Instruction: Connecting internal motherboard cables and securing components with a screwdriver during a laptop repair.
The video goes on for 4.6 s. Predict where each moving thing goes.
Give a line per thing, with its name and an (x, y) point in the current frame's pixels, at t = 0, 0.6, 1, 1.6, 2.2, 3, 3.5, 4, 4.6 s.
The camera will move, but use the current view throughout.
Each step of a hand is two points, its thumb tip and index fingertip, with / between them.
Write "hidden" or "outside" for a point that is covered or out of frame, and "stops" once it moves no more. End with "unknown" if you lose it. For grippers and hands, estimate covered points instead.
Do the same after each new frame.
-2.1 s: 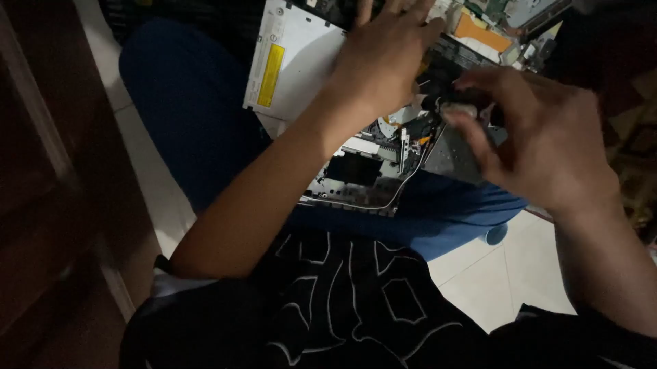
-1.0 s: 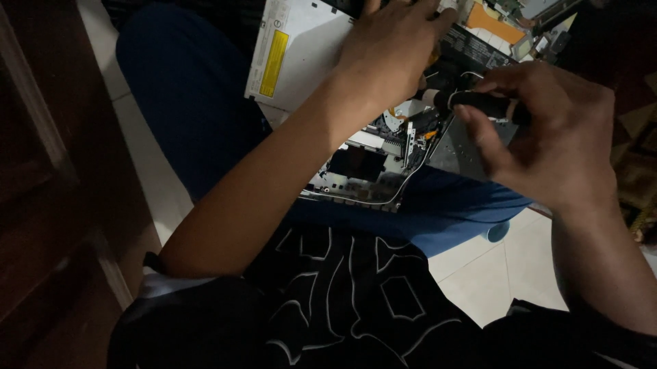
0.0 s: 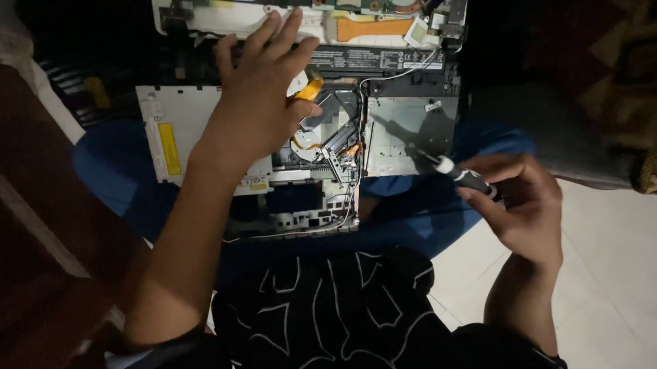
black and white screwdriver: (465, 178) (449, 174) (441, 175) (444, 166) (438, 165) (414, 139) hidden hidden hidden
right hand: (462, 197)/(488, 185) (438, 188)/(435, 151) (428, 186)/(424, 157) (435, 172)/(434, 153) (428, 173)/(428, 150) (410, 148)/(413, 126) (402, 141)/(384, 114) (388, 145)/(391, 129) (386, 152)/(396, 154)

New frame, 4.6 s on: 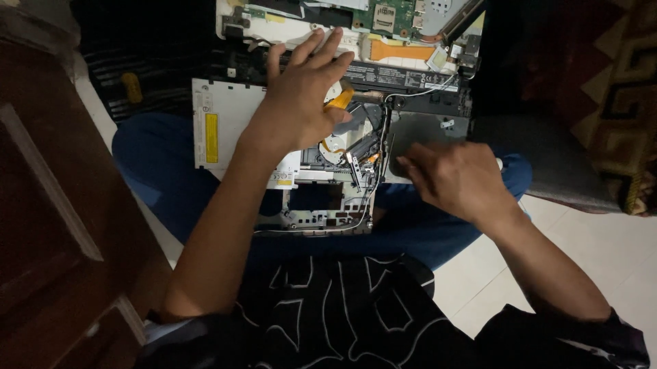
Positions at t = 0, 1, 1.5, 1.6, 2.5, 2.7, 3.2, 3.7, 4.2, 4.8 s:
thin metal rod: hidden hidden hidden hidden (371, 116) (391, 129) (432, 158) (421, 146) (386, 155) (390, 167)
left hand: (346, 118)/(348, 56) (342, 117)/(345, 54) (328, 114)/(343, 54) stops
right hand: (411, 159)/(419, 161) (385, 137)/(377, 118) (364, 122)/(348, 108) (363, 122)/(345, 110) (392, 114)/(392, 110) (446, 124)/(452, 106) (402, 173)/(414, 154) (418, 165)/(430, 146) (393, 172)/(400, 160) (409, 204)/(409, 187)

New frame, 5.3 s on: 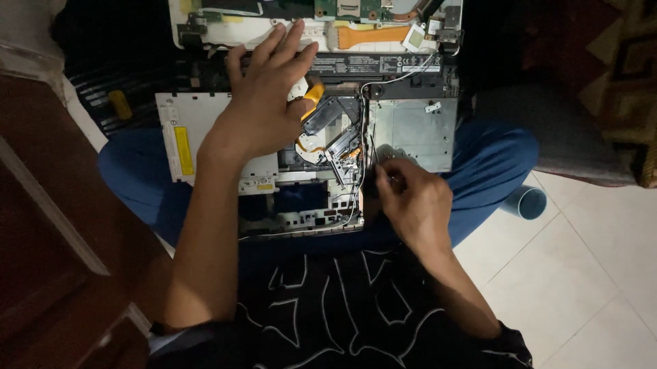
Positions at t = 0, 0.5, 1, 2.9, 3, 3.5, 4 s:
black and white screwdriver: hidden hidden hidden hidden (430, 173) (389, 139) (388, 163)
thin metal rod: (374, 150) (361, 140) stops
left hand: (300, 103)/(311, 48) (299, 103)/(311, 50) (299, 104)/(311, 50) (301, 98)/(300, 95) (302, 95)/(298, 95) (298, 102)/(300, 96) (297, 97)/(296, 91)

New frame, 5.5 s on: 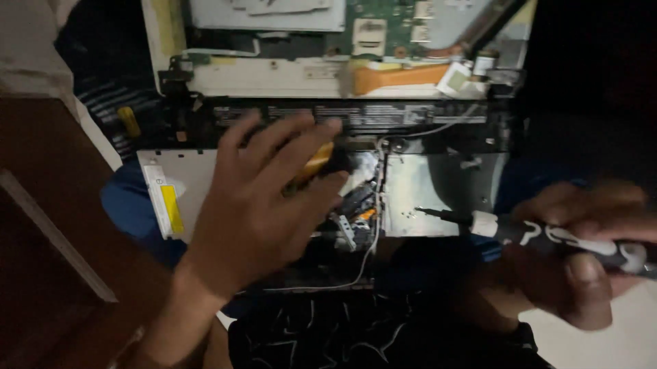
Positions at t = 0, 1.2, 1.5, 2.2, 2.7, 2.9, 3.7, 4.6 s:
black and white screwdriver: (539, 237) (603, 263) (601, 234) (573, 214) (570, 215) (571, 216) (563, 208) (553, 208)
left hand: (340, 193)/(342, 179) (523, 292)/(525, 286) (419, 201)/(418, 194) (385, 160)/(383, 156) (386, 158)/(382, 154) (386, 158)/(380, 152) (368, 158)/(365, 156) (370, 174)/(377, 158)
right hand: (591, 263)/(598, 235) (639, 284)/outside (643, 257)/outside (616, 231)/(632, 212) (609, 234)/(628, 215) (612, 233)/(629, 213) (607, 226)/(618, 206) (599, 227)/(610, 204)

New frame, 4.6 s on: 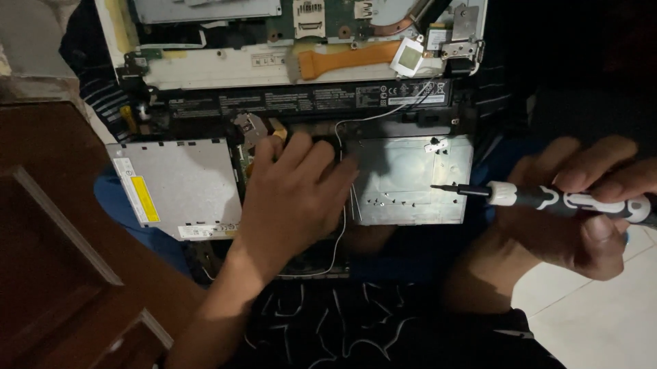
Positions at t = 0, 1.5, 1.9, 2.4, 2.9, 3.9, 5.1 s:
black and white screwdriver: (546, 199) (545, 202) (544, 203) (449, 222) (493, 240) (507, 256) (502, 244)
left hand: (348, 168)/(352, 152) (355, 159)/(356, 150) (355, 166)/(355, 156) (348, 170)/(341, 163) (358, 165)/(351, 154) (355, 175)/(359, 157) (353, 167)/(353, 162)
right hand: (598, 219)/(609, 193) (592, 224)/(611, 197) (593, 225)/(607, 198) (450, 242)/(466, 233) (523, 287)/(537, 281) (530, 291)/(523, 288) (531, 269)/(553, 258)

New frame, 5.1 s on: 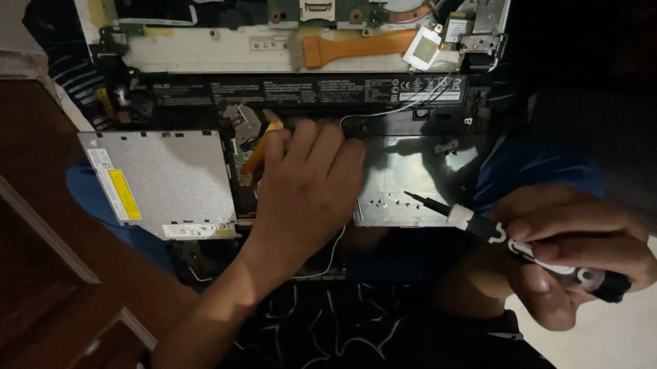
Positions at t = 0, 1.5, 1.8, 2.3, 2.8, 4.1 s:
black and white screwdriver: (508, 240) (510, 229) (507, 204) (507, 188) (492, 189) (500, 187)
left hand: (353, 153)/(354, 148) (391, 220)/(394, 218) (387, 182)/(396, 182) (381, 162)/(393, 164) (389, 162)/(392, 163) (390, 152)/(397, 143)
right hand: (538, 266)/(561, 255) (440, 207)/(443, 167) (431, 163)/(438, 138) (429, 145)/(438, 124) (424, 147)/(430, 123) (431, 142)/(440, 124)

